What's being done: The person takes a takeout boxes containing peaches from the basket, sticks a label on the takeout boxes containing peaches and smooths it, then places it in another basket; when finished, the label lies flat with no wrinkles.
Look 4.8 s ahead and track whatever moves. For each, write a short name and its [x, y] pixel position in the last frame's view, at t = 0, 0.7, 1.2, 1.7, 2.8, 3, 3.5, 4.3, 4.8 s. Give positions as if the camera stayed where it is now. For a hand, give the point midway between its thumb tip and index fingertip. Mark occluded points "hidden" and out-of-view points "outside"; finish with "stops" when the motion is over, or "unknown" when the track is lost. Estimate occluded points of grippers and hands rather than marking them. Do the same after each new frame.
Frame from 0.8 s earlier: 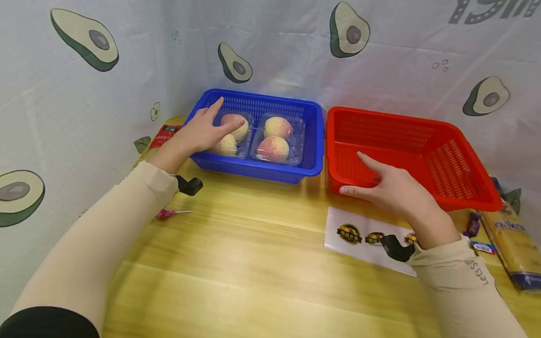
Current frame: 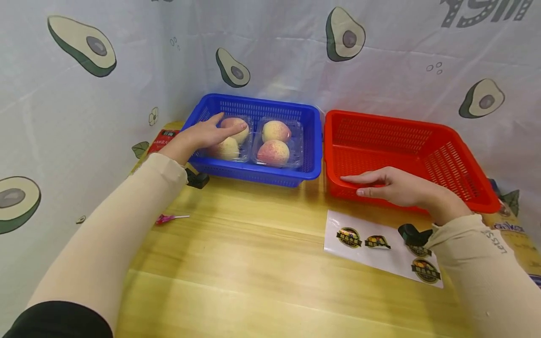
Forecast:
clear plastic box of two peaches: [230, 138] [233, 139] [238, 134] [228, 126] [287, 220] [289, 227] [282, 223] stops
left hand: [241, 119] [237, 130] [248, 123] [233, 108] [282, 188] [285, 198] [280, 194] [282, 190] [274, 203]

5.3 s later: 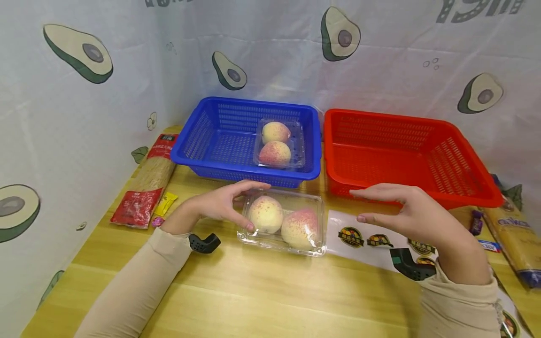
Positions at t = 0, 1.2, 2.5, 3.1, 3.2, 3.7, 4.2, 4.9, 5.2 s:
black and gold label sticker: [351, 238] [350, 237] [336, 226] [290, 218] stops
right hand: [367, 209] [360, 235] [351, 222] [303, 214] [302, 215] [298, 217] [294, 227] [302, 223] [302, 223]

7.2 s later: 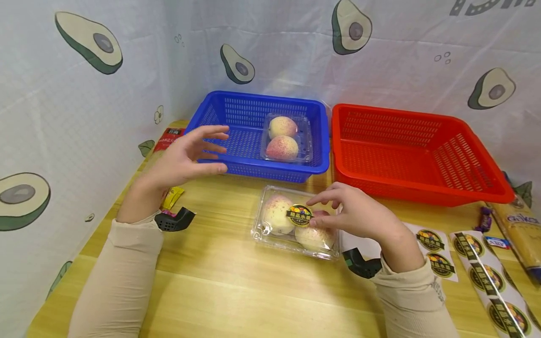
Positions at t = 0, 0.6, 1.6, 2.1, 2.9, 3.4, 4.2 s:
clear plastic box of two peaches: [297, 223] [297, 223] [289, 233] [275, 242] [273, 229] [342, 169] [388, 139]
black and gold label sticker: [299, 215] [300, 216] [292, 224] [277, 236] [266, 219] [339, 154] [381, 124]
left hand: [236, 147] [201, 130] [210, 138] unknown
right hand: [318, 217] [324, 210] [315, 216] [299, 224] [299, 208] [381, 149] [419, 119]

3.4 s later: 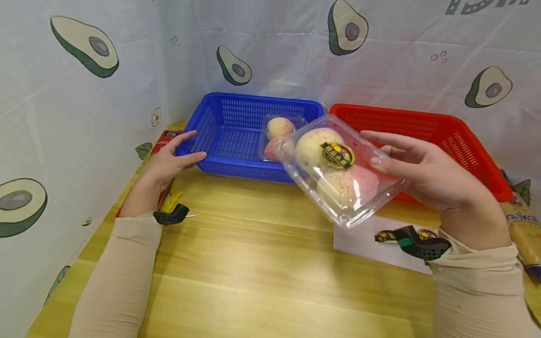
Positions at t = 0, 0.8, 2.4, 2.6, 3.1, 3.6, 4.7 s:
clear plastic box of two peaches: [340, 170] [386, 139] [362, 150] stops
black and gold label sticker: [337, 155] [379, 124] [363, 139] stops
left hand: [208, 141] [208, 142] [208, 142] [208, 143] [208, 143] [209, 143] [232, 117]
right hand: [379, 149] [416, 119] [395, 144] [394, 137] [389, 165] [396, 181] [388, 182]

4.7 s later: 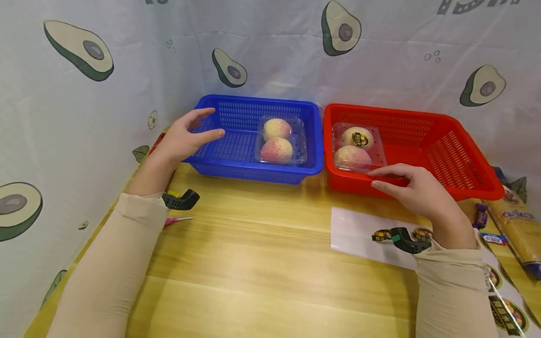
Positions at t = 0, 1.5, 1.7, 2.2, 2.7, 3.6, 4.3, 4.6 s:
clear plastic box of two peaches: [280, 141] [282, 138] [282, 137] [283, 140] [285, 144] [282, 142] [288, 141] [287, 117]
left hand: [227, 118] [288, 126] [291, 127] [291, 131] [290, 134] [288, 128] [291, 122] [283, 94]

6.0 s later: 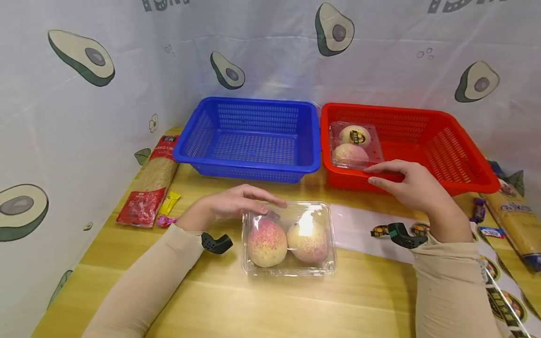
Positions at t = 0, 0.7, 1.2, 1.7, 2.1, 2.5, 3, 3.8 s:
clear plastic box of two peaches: [289, 238] [288, 231] stops
left hand: [285, 208] [285, 199] [284, 197] [284, 207] stops
right hand: [380, 177] [381, 178] [385, 187] [372, 216] [385, 223] [388, 227] [389, 230] [389, 221]

